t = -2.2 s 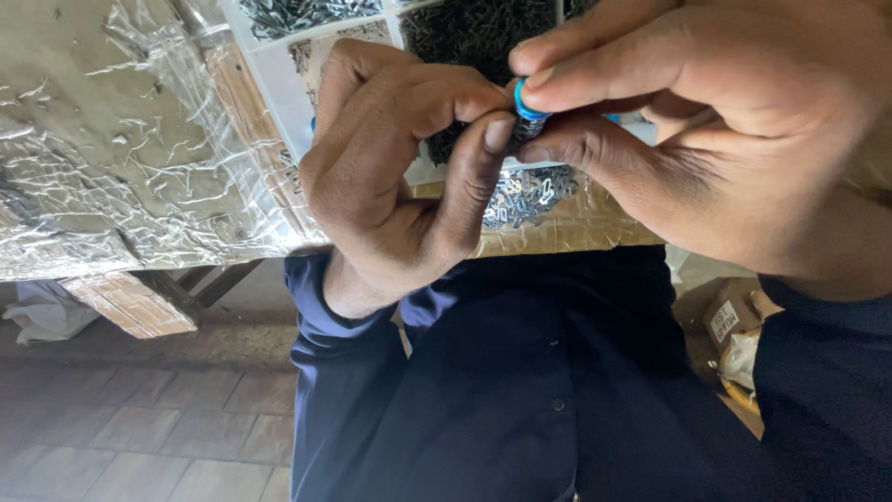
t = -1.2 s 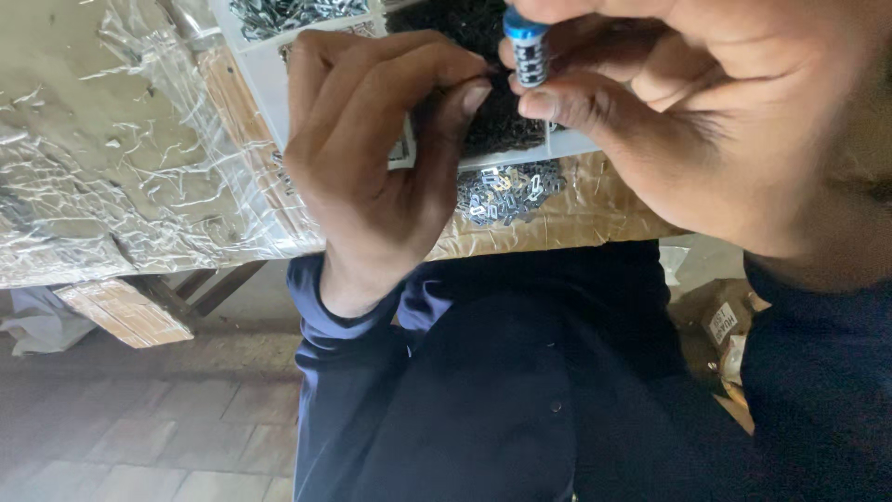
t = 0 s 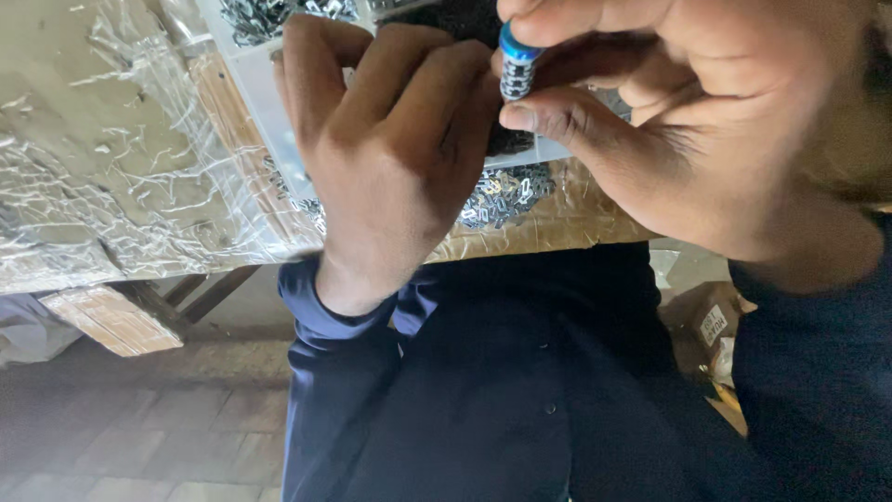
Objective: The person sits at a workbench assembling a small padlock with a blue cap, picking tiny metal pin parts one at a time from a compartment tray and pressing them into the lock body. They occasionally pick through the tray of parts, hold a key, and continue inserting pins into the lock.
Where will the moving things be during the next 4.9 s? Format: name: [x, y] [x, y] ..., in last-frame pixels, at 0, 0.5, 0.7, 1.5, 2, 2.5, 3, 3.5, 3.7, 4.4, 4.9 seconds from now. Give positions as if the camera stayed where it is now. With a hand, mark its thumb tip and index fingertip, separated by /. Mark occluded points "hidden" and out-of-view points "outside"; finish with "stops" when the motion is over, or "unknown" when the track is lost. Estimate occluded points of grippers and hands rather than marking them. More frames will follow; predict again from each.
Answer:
small metal lock cylinder with blue cap: [519, 61] [518, 62] [514, 71] [521, 54] [507, 95] [510, 80] [499, 101] [505, 93] [503, 99] [512, 110] [500, 113]
left hand: [488, 70]/[468, 53] [489, 87]/[464, 66] [472, 94]/[439, 66] [490, 70]/[467, 59] [481, 100]/[458, 88] [469, 97]/[450, 92] [486, 114]/[458, 107] [478, 119]/[451, 106] [476, 113]/[454, 100] [474, 131]/[443, 117] [484, 131]/[431, 120]
right hand: [528, 105]/[534, 24] [532, 113]/[543, 37] [529, 116]/[541, 37] [536, 111]/[544, 30] [523, 121]/[526, 61] [528, 113]/[531, 48] [527, 118]/[519, 64] [527, 122]/[525, 63] [526, 128]/[519, 68] [523, 141]/[541, 86] [511, 129]/[514, 88]

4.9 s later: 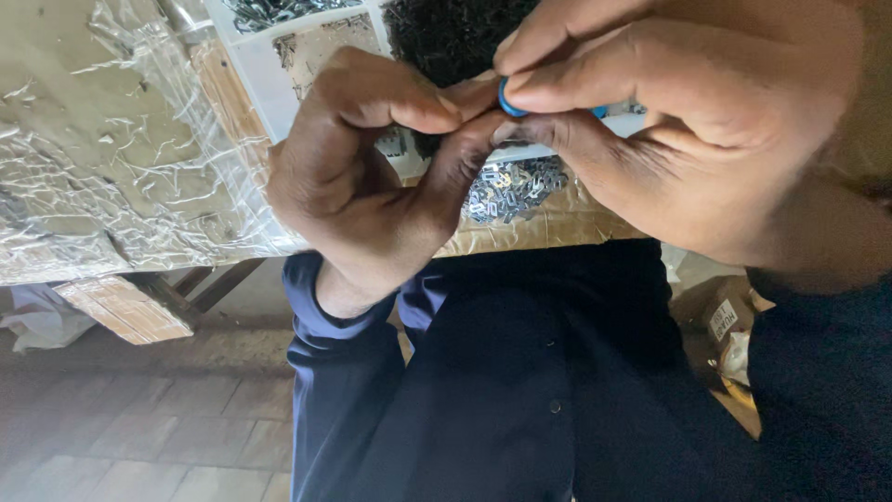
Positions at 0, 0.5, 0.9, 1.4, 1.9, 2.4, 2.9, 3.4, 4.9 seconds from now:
small metal lock cylinder with blue cap: [513, 102] [535, 39] [527, 69] [539, 32] [523, 76] [541, 44] [538, 39] [518, 84] [542, 49]
left hand: [495, 121]/[440, 109] [499, 63]/[471, 44] [511, 96]/[484, 75] [510, 59]/[480, 37] [476, 102]/[436, 88] [502, 62]/[488, 38] [489, 74]/[472, 54] [486, 111]/[438, 85] [489, 73]/[479, 50]
right hand: [524, 118]/[529, 75] [566, 94]/[575, 35] [537, 117]/[543, 42] [567, 110]/[570, 45] [545, 121]/[552, 54] [562, 98]/[571, 43] [567, 80]/[568, 27] [533, 114]/[525, 63] [583, 99]/[578, 57]

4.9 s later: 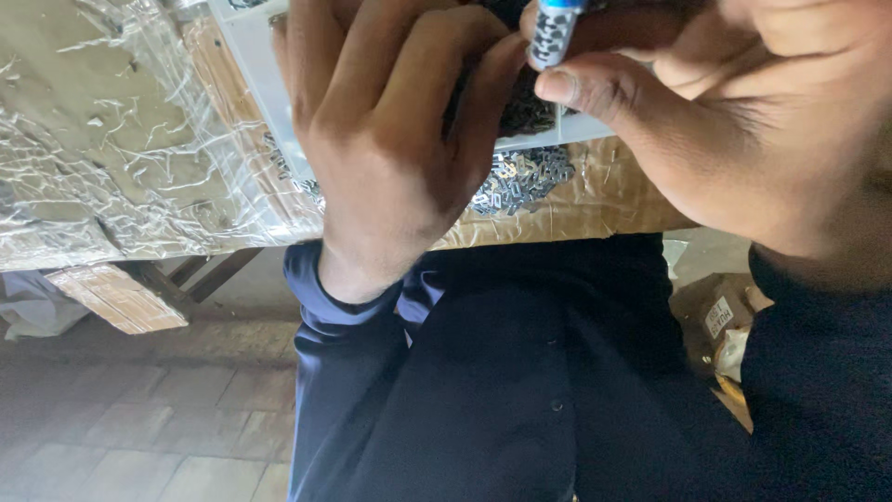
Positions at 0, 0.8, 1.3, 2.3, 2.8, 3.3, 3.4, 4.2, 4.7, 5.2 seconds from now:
small metal lock cylinder with blue cap: [553, 31] [544, 61] [547, 68] [547, 70] [536, 73] [554, 44] [559, 53] [558, 26] [555, 49] [555, 40]
left hand: [496, 56]/[486, 30] [520, 72]/[505, 38] [497, 94]/[462, 76] [486, 95]/[431, 57] [506, 78]/[458, 52] [489, 59]/[462, 37] [491, 46]/[477, 29] [515, 48]/[488, 37] [496, 95]/[468, 70] [506, 56]/[475, 31]
right hand: [595, 85]/[591, 40] [568, 118]/[567, 50] [555, 118]/[579, 40] [561, 118]/[583, 34] [551, 102]/[553, 47] [570, 95]/[585, 24] [565, 102]/[576, 24] [574, 95]/[601, 24] [570, 98]/[588, 22] [568, 87]/[573, 43]

